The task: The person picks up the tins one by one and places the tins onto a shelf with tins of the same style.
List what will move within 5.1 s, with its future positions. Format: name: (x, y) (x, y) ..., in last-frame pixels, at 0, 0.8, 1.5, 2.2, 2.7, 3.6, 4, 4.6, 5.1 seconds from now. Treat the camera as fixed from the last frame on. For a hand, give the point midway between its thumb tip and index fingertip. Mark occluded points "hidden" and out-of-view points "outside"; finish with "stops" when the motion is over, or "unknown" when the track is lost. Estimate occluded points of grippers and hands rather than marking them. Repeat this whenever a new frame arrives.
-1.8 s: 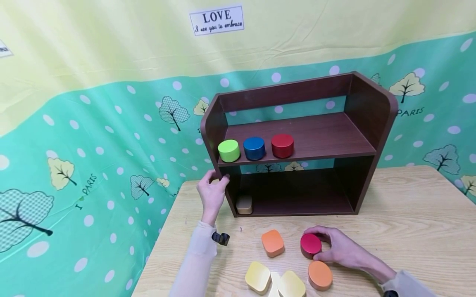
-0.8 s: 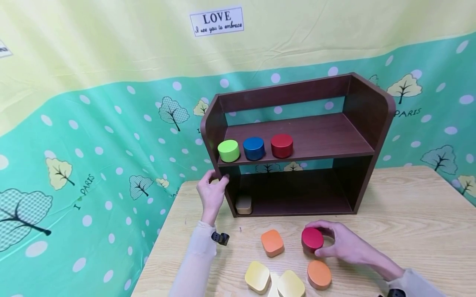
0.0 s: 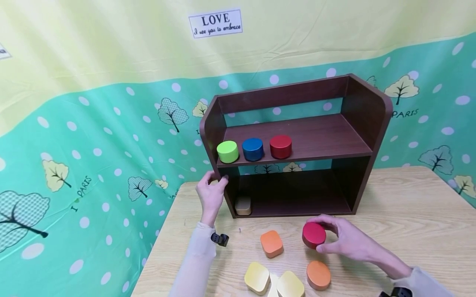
round red tin: (314, 235) (316, 226) (318, 213) (317, 200) (317, 187) (318, 167) (317, 159) (314, 150) (310, 147)
right hand: (309, 237) (311, 229) (312, 216) (313, 202) (312, 188) (314, 166) (313, 157) (309, 149) (306, 146)

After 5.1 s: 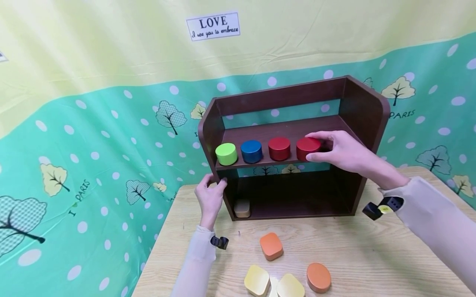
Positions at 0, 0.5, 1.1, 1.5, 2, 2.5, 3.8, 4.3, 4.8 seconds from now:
right hand: (304, 147) (305, 146) (305, 145) (306, 145) (312, 146) (321, 151) (326, 207) (322, 224) (322, 239)

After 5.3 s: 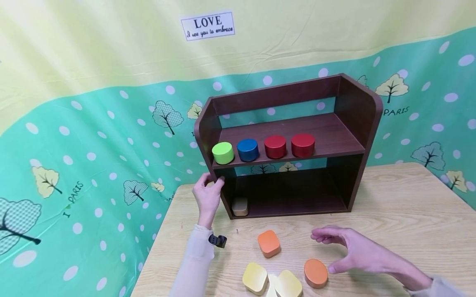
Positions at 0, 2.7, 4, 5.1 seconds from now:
round orange tin: (315, 273) (316, 275) (319, 274) (322, 254)
right hand: (320, 251) (314, 281) (316, 279) (318, 255)

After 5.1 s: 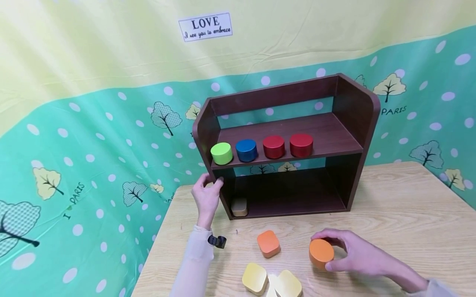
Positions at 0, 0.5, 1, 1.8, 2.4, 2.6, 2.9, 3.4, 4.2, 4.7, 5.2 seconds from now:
round orange tin: (321, 253) (321, 240) (325, 221) (334, 185) (343, 156) (342, 151) (337, 144) (333, 142) (331, 139) stops
right hand: (318, 254) (317, 239) (321, 221) (330, 184) (338, 153) (337, 147) (333, 140) (329, 137) (329, 134) (335, 139) (346, 150)

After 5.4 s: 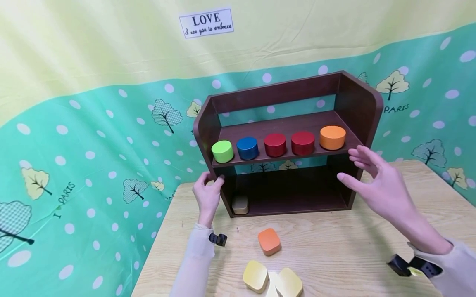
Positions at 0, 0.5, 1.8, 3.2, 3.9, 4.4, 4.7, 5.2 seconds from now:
square yellow tin: (289, 283) (289, 283) (289, 283) (289, 283) (290, 284) (293, 281) (294, 273) (294, 251)
right hand: (346, 159) (330, 196) (302, 264) (283, 288) (282, 292) (288, 287) (292, 279) (289, 255)

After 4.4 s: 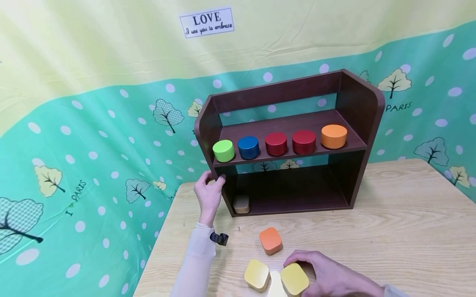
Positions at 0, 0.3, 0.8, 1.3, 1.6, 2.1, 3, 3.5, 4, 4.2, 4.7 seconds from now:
square yellow tin: (295, 280) (296, 272) (295, 250) (291, 232) (288, 224) (282, 214) (269, 198) (268, 198) stops
right hand: (289, 286) (293, 278) (291, 254) (286, 235) (283, 227) (278, 216) (266, 199) stops

